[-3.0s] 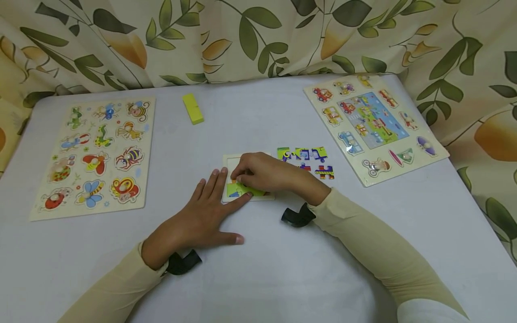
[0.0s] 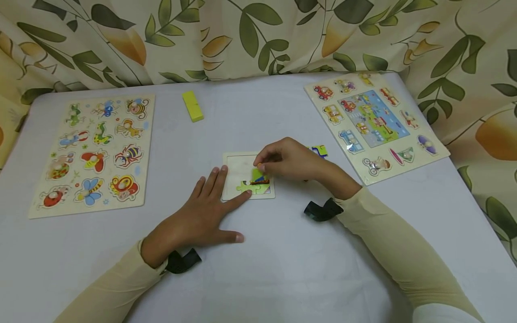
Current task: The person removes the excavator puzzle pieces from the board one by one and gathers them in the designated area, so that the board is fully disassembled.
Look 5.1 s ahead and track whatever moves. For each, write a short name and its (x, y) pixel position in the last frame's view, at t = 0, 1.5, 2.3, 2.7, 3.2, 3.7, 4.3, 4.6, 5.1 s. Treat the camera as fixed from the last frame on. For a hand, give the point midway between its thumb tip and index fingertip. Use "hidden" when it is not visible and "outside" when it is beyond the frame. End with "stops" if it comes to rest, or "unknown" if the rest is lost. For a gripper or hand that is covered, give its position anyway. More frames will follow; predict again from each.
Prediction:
green puzzle piece with blue corner: (258, 177) (288, 191) stops
right hand: (266, 169) (296, 184) (296, 181) (297, 177) (295, 169) (285, 164) (264, 167) (259, 171) (258, 178)

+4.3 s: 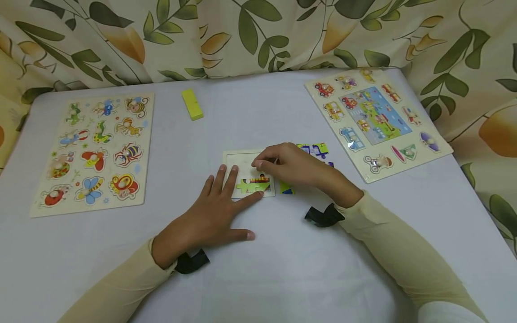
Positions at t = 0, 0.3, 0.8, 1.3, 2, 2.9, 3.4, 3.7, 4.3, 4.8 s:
green tabbed edge puzzle piece: (248, 187) (248, 187) (248, 187) (248, 186) (249, 185) (266, 179) (282, 182) (290, 185) (305, 188) (304, 188)
right hand: (264, 166) (258, 170) (258, 176) (254, 179) (253, 178) (273, 171) (287, 175) (295, 176) (310, 182) (311, 183)

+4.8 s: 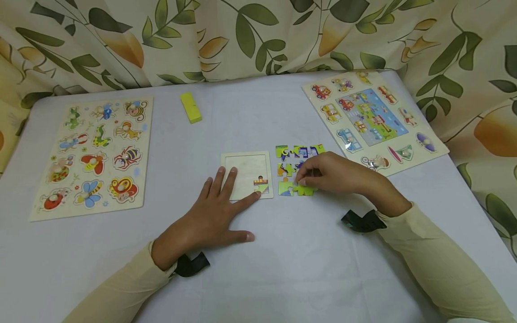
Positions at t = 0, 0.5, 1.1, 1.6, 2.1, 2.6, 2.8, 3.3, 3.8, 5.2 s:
green and orange corner puzzle piece: (261, 184) (261, 184) (261, 184) (261, 184) (261, 184) (261, 184) (261, 185) (261, 186) (261, 186) (294, 180)
right hand: (309, 184) (306, 177) (289, 171) (279, 171) (268, 174) (266, 174) (266, 175) (264, 175) (265, 180) (302, 175)

